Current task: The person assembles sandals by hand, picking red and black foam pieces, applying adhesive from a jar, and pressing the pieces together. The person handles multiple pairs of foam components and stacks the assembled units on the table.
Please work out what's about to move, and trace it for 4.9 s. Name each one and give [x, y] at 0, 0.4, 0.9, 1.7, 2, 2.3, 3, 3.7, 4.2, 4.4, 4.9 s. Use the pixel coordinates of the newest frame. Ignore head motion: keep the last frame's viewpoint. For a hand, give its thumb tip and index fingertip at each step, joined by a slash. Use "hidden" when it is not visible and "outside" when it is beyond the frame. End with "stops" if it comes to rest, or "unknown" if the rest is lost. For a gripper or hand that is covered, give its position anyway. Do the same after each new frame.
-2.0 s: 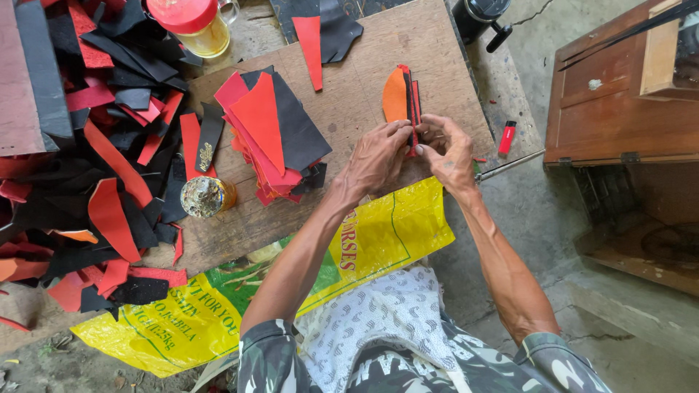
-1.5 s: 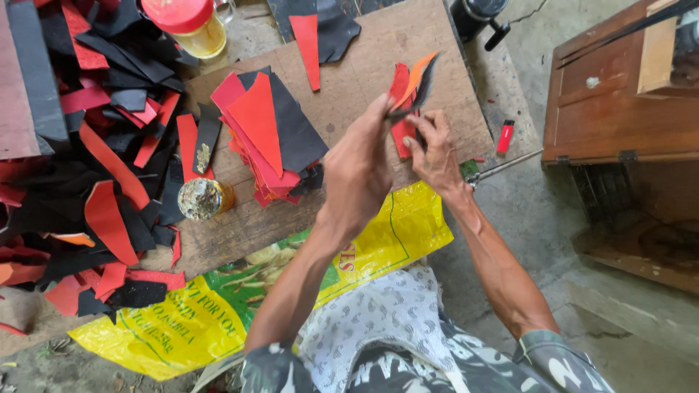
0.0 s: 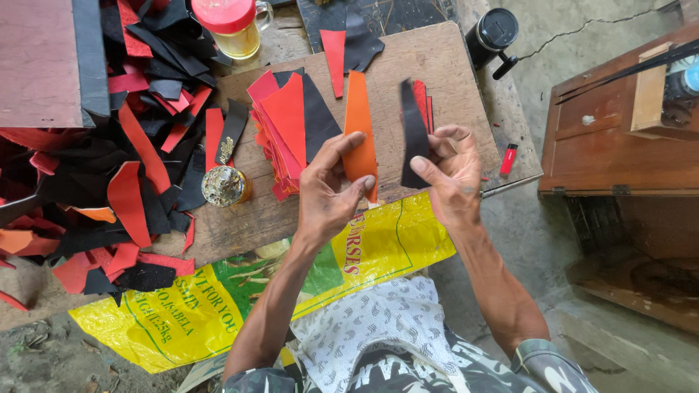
orange foam piece: [358, 133] [370, 128] [360, 130] [396, 141] [363, 153] [387, 169] [366, 127] [381, 133] stops
narrow black foam piece: [414, 135] [406, 133] [424, 168] [423, 137] [436, 131] [412, 145] [392, 118] [399, 119] stops
small glass adhesive jar: [236, 188] [236, 188] [236, 188] [236, 188] [236, 188] [236, 188] [236, 188] [236, 188] [236, 188] [236, 188] [248, 178]
glue-crusted jar lid: [223, 186] [223, 186] [223, 186] [223, 186] [223, 186] [223, 186] [223, 186] [223, 186] [223, 186] [223, 186] [241, 177]
left hand: [374, 179]/[362, 134] [377, 188]/[372, 132] [361, 157]/[367, 146] [395, 174]/[399, 172] [377, 200]/[370, 165] [378, 206]/[386, 171] [369, 171]/[363, 134] [251, 15]/outside [250, 44]/outside [267, 42]/outside [246, 198]/[243, 152]
right hand: [417, 166]/[438, 136] [402, 170]/[411, 122] [435, 175]/[431, 162] [421, 157]/[468, 124] [439, 142]/[442, 110] [411, 160]/[411, 123] [396, 136]/[396, 102] [417, 128]/[424, 140] [414, 121]/[421, 107] [416, 124]/[421, 109] [442, 113]/[446, 98]

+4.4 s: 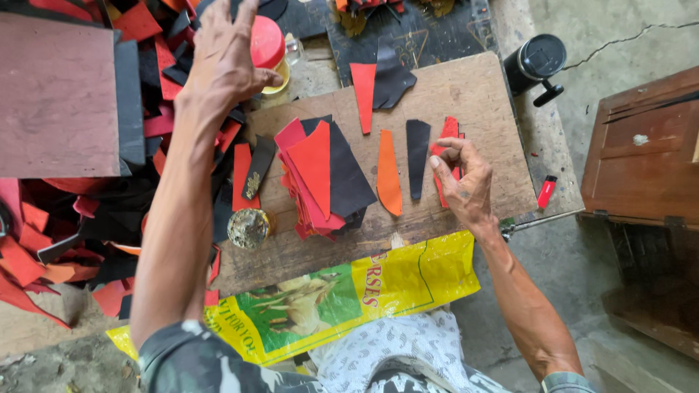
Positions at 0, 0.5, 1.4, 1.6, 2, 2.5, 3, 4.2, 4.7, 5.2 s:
narrow black foam piece: [417, 156] [417, 156] [417, 156] [417, 156] [417, 156] [417, 156] [409, 171] [455, 142] [431, 210] [438, 215]
small glass adhesive jar: [261, 226] [262, 218] [425, 294] [414, 308] [511, 98] [471, 83] stops
glue-crusted jar lid: [248, 228] [254, 218] [413, 297] [396, 308] [261, 235] [262, 226] stops
left hand: [281, 78]/outside [260, 238]/[257, 194] [435, 304]/[435, 264] [409, 311]/[405, 269] [281, 240]/[258, 214] [394, 173]/[399, 150] [424, 119]/[428, 108] [437, 164]/[446, 143] [426, 227]/[437, 186] [436, 236]/[439, 180]
right hand: [434, 159]/[440, 143] [462, 150]/[467, 135] [413, 311]/[396, 277] [392, 305]/[391, 267] [482, 106]/[510, 81] [459, 109]/[494, 46] [484, 112]/[465, 85] [513, 75]/[492, 88] [458, 189]/[475, 155] [459, 194]/[460, 161]

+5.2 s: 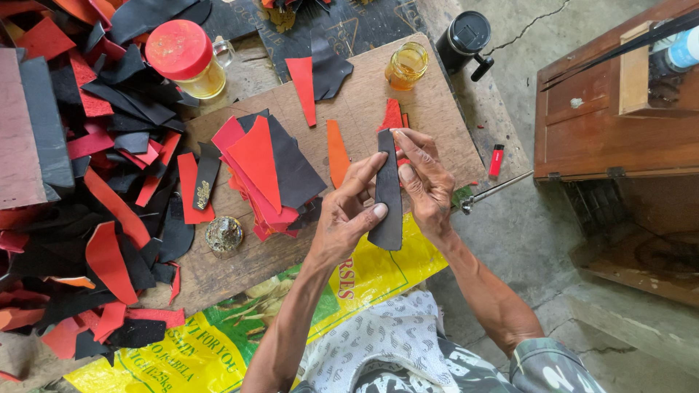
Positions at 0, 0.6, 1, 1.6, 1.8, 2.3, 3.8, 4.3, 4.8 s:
narrow black foam piece: [387, 191] [380, 177] [370, 169] [355, 156] [346, 154] [357, 160] [380, 184] [369, 169] [369, 169]
left hand: [386, 211]/[383, 157] [380, 198]/[370, 142] [378, 196]/[356, 133] [376, 197]/[333, 121] [371, 192]/[323, 120] [370, 197]/[340, 126] [387, 221]/[372, 147] [378, 206]/[356, 136] [379, 204]/[355, 134]
right hand: [401, 167]/[397, 135] [403, 190]/[393, 161] [401, 201]/[387, 171] [392, 214]/[386, 181] [401, 216]/[390, 195] [414, 212]/[392, 175] [406, 179]/[389, 134] [400, 202]/[380, 163] [398, 198]/[380, 155]

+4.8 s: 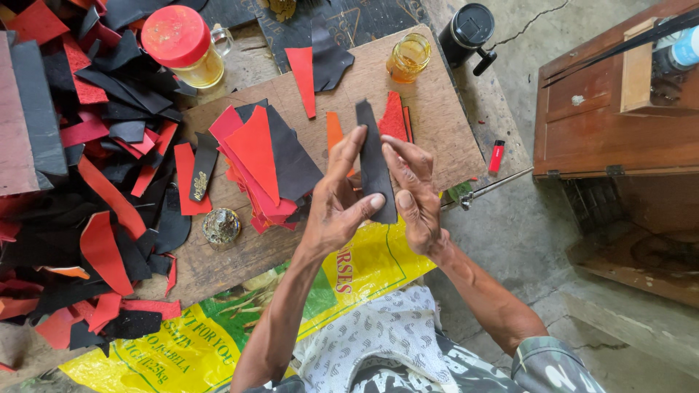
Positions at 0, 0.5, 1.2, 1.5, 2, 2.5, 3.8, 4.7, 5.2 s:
narrow black foam piece: [375, 164] [355, 148] [352, 147] [341, 141] [320, 138] [285, 116] [364, 145] [368, 138] [368, 138]
glue-crusted jar lid: [222, 226] [222, 226] [222, 226] [222, 226] [222, 226] [222, 226] [222, 226] [338, 217] [421, 164]
left hand: [384, 200]/[361, 128] [378, 187]/[332, 115] [377, 187]/[329, 114] [370, 179]/[315, 110] [352, 164]/[281, 111] [290, 143]/[268, 86] [208, 182]/[180, 149] [351, 242]/[323, 172] [415, 201]/[427, 100]
right hand: [404, 194]/[386, 150] [392, 212]/[389, 180] [409, 205]/[384, 169] [405, 210]/[380, 177] [393, 214]/[380, 185] [359, 177]/[330, 147] [373, 152]/[380, 101] [360, 235]/[353, 201] [452, 196]/[431, 150]

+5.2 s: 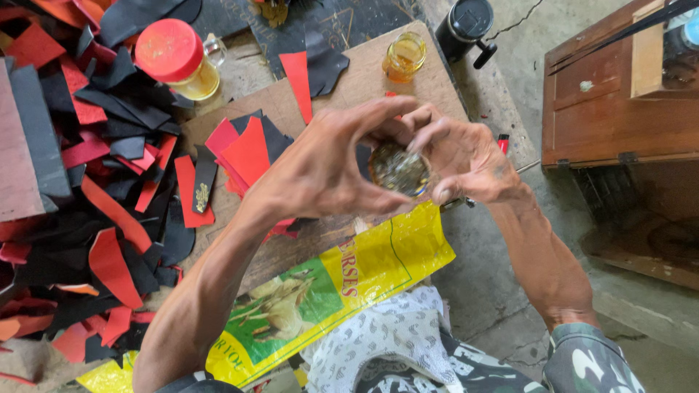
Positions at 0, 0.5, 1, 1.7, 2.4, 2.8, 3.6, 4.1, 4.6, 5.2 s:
red foam piece: [389, 128] [389, 128] [389, 128] [399, 113] [403, 122] [372, 240] [334, 219] [221, 213] [301, 175] [322, 174]
wide black foam piece: [405, 131] [405, 131] [405, 131] [412, 115] [408, 115] [370, 210] [352, 241] [434, 143] [360, 157] [363, 156]
small glass adhesive jar: [404, 58] [404, 58] [424, 58] [392, 47] stops
glue-crusted jar lid: [398, 170] [422, 15] [420, 41] [400, 32] stops
left hand: [401, 205]/[409, 100] [428, 40]/outside [413, 63]/[421, 9] [418, 178]/[425, 141] [394, 139]/[401, 102] [341, 177]/[349, 162] [326, 208]/[335, 209] [219, 217]/[192, 188] [329, 198]/[315, 161] [339, 215]/[329, 158]
right hand: [438, 199]/[415, 152] [444, 82]/[509, 36] [405, 68]/[444, 17] [437, 148]/[438, 117] [414, 156]/[428, 116] [415, 163]/[412, 133] [363, 232]/[366, 221] [429, 179]/[420, 150] [363, 201]/[363, 171] [365, 201]/[366, 171]

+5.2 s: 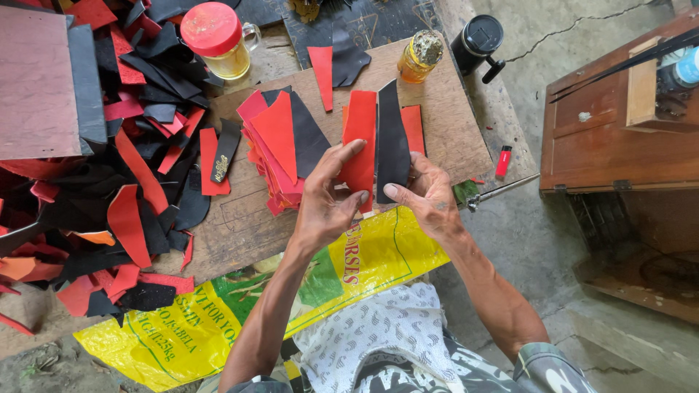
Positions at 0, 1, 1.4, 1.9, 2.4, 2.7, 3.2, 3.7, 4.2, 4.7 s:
right hand: [387, 189]/[389, 162] [383, 190]/[388, 155] [380, 190]/[407, 124] [380, 192]/[384, 148] [380, 193]/[384, 147] [381, 194]/[385, 143] [382, 195]/[386, 144] [380, 192]/[388, 141] [379, 194]/[387, 144] [382, 193]/[385, 149]

